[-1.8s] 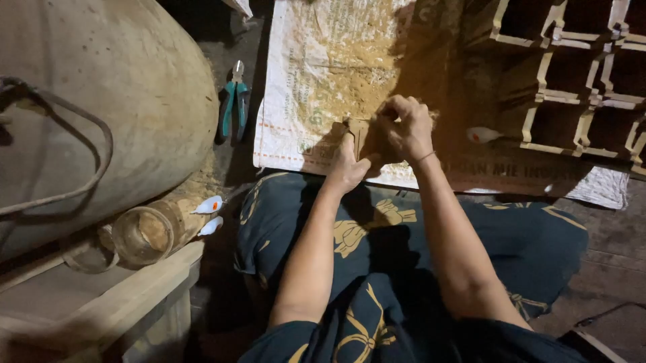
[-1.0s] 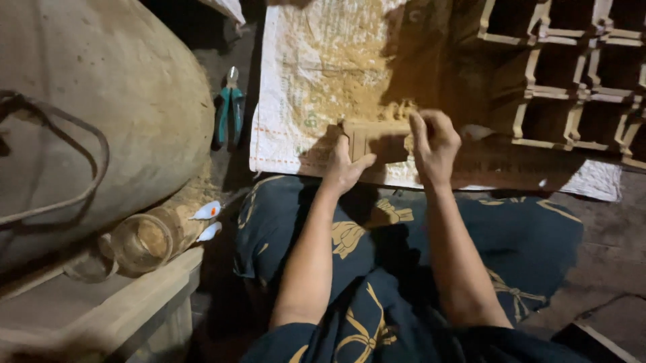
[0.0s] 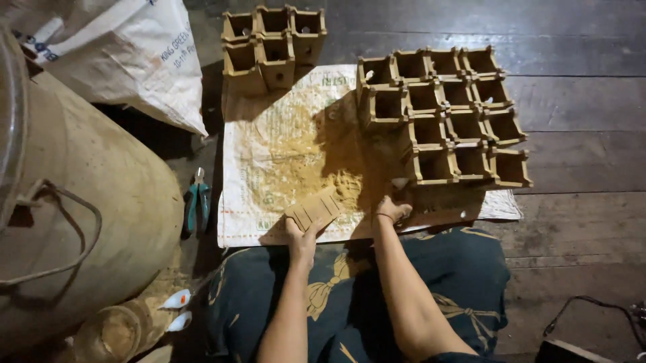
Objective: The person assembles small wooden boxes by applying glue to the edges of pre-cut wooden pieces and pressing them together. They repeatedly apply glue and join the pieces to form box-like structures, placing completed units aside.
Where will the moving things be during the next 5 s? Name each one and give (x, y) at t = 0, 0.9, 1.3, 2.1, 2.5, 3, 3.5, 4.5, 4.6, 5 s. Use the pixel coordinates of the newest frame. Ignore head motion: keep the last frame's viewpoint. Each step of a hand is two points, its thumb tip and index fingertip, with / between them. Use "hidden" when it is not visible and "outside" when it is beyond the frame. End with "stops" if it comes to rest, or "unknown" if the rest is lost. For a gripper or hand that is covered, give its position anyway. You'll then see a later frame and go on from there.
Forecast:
small grooved wooden box: (314, 211) (316, 215) (312, 219) (307, 212) (306, 213) (308, 213) (301, 213) (313, 213) (310, 213) (304, 213)
small white glue bottle: (400, 184) (390, 210) (354, 215) (298, 224) (294, 225) (293, 225) (289, 225) stops
left hand: (321, 221)/(293, 217) (273, 222)/(290, 218) (257, 224)/(286, 236) (256, 214)/(286, 230) (255, 213)/(283, 232) (257, 214)/(287, 233) (250, 209)/(284, 232) (262, 214)/(289, 212) (259, 210)/(291, 220) (256, 210)/(285, 227)
right hand: (388, 195)/(409, 204) (384, 220)/(393, 209) (351, 221)/(357, 210) (303, 226)/(299, 219) (301, 225)/(295, 219) (300, 226)/(293, 220) (297, 225)/(288, 220) stops

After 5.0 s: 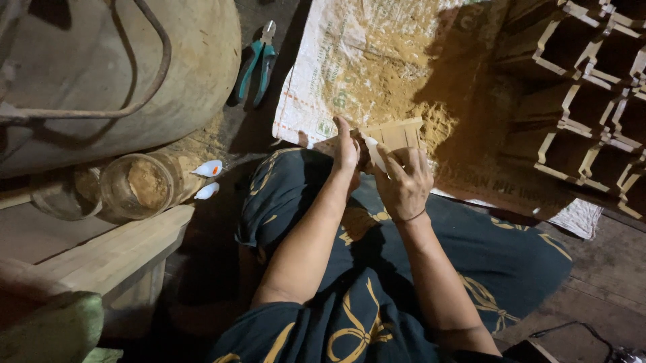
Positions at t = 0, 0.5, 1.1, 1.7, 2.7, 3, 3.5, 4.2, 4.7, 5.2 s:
small white glue bottle: (376, 154) (375, 154) (377, 153) (383, 150) (395, 148) (401, 148) (407, 146) (416, 146) (421, 145) (425, 145)
left hand: (337, 113)/(360, 147) (336, 113)/(359, 150) (334, 110)/(357, 139) (340, 117)/(345, 124) (331, 121)/(354, 146) (336, 120)/(356, 143) (334, 119)/(353, 145) (333, 110)/(357, 141) (332, 108)/(359, 137) (330, 114)/(353, 142)
right hand: (379, 156)/(379, 147) (376, 158)/(378, 146) (377, 158)/(380, 148) (389, 155)/(387, 148) (401, 153)/(400, 145) (406, 152)/(405, 143) (410, 152)/(412, 144) (420, 151)/(421, 143) (423, 150)/(425, 142) (429, 146)/(429, 142)

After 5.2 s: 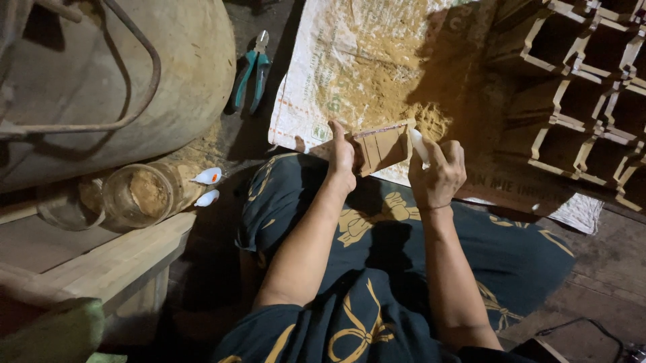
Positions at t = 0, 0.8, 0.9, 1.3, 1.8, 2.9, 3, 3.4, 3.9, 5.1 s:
small grooved wooden box: (384, 146) (384, 147) (385, 147) (384, 146) (385, 145) (387, 143) (387, 143) (394, 139) (382, 129) (361, 129)
small white glue bottle: (419, 145) (426, 143) (432, 142) (419, 149) (390, 153) (483, 162) (488, 164) stops
left hand: (324, 118)/(348, 145) (326, 113)/(350, 142) (324, 110)/(352, 141) (322, 121)/(345, 144) (329, 115)/(351, 144) (374, 154)/(363, 165) (385, 183)/(359, 174) (392, 167)/(374, 160) (385, 157)/(371, 150) (352, 136)/(342, 138)
right hand: (423, 146)/(422, 143) (429, 149)/(430, 141) (434, 148)/(437, 140) (420, 155)/(422, 147) (394, 155)/(394, 149) (475, 176)/(490, 171) (471, 173)/(486, 173) (467, 172)/(474, 166) (461, 198)/(500, 194) (404, 207)/(407, 201)

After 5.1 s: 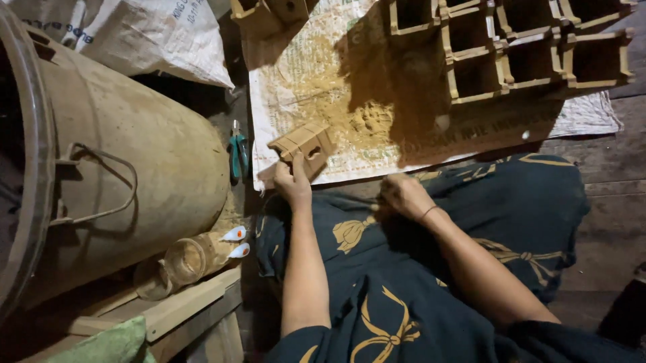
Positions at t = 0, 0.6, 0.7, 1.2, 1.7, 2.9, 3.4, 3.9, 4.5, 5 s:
small grooved wooden box: (304, 149) (331, 156) (333, 156) (324, 155) (329, 147) (338, 153) stops
left hand: (298, 157)/(295, 162) (301, 143)/(312, 153) (298, 148)/(306, 175) (318, 156)/(310, 157) (331, 151)/(319, 150) (337, 158)/(325, 153) (336, 159)/(325, 153) (333, 160)/(321, 152) (341, 162)/(321, 148) (343, 163)/(325, 151)
right hand: (383, 193)/(386, 187) (351, 152)/(356, 156) (351, 147)/(357, 156) (388, 130)/(388, 121) (372, 125)/(371, 124) (356, 131)/(354, 118) (352, 125)/(353, 121) (377, 124)/(380, 125) (350, 133)/(350, 125) (357, 125)/(355, 119)

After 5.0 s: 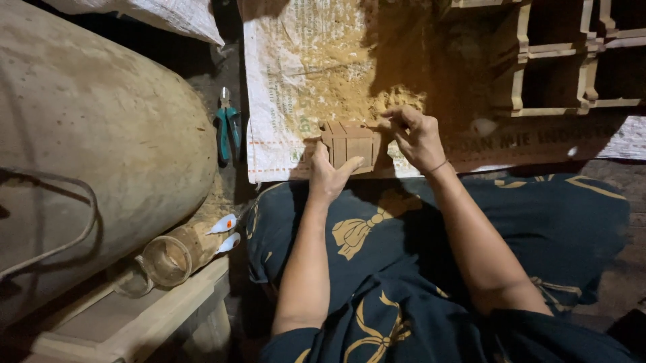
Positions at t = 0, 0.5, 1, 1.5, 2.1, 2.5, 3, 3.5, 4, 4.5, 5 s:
right hand: (386, 123)/(384, 116) (404, 121)/(409, 122) (369, 133)/(371, 130) (374, 119)/(376, 116) (410, 123)/(410, 121) (370, 130)/(372, 128) (357, 123)/(361, 118) (414, 112)/(416, 112) (355, 123)/(356, 118) (407, 108)/(407, 104) (353, 127)/(354, 126)

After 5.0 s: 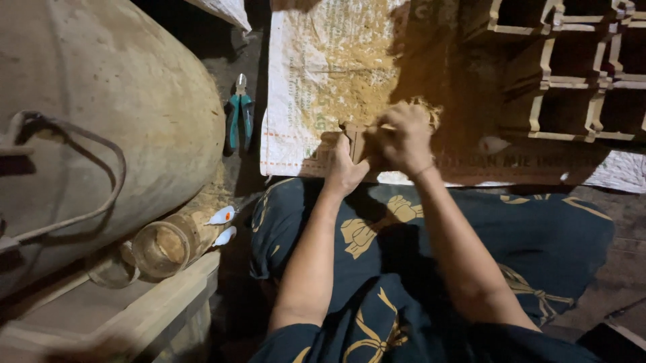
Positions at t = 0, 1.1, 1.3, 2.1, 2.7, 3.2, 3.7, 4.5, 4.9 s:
left hand: (369, 161)/(359, 143) (363, 161)/(353, 140) (362, 162)/(357, 139) (376, 159)/(360, 136) (376, 156)/(360, 134) (373, 154)/(355, 140) (376, 153)/(333, 135) (376, 152)/(343, 133) (377, 153)/(339, 132)
right hand: (375, 130)/(377, 129) (366, 124)/(370, 122) (360, 126)/(363, 121) (376, 121)/(378, 128) (396, 136)/(393, 123) (449, 147)/(452, 128) (452, 143)/(456, 119) (442, 141)/(455, 119) (441, 136)/(450, 117)

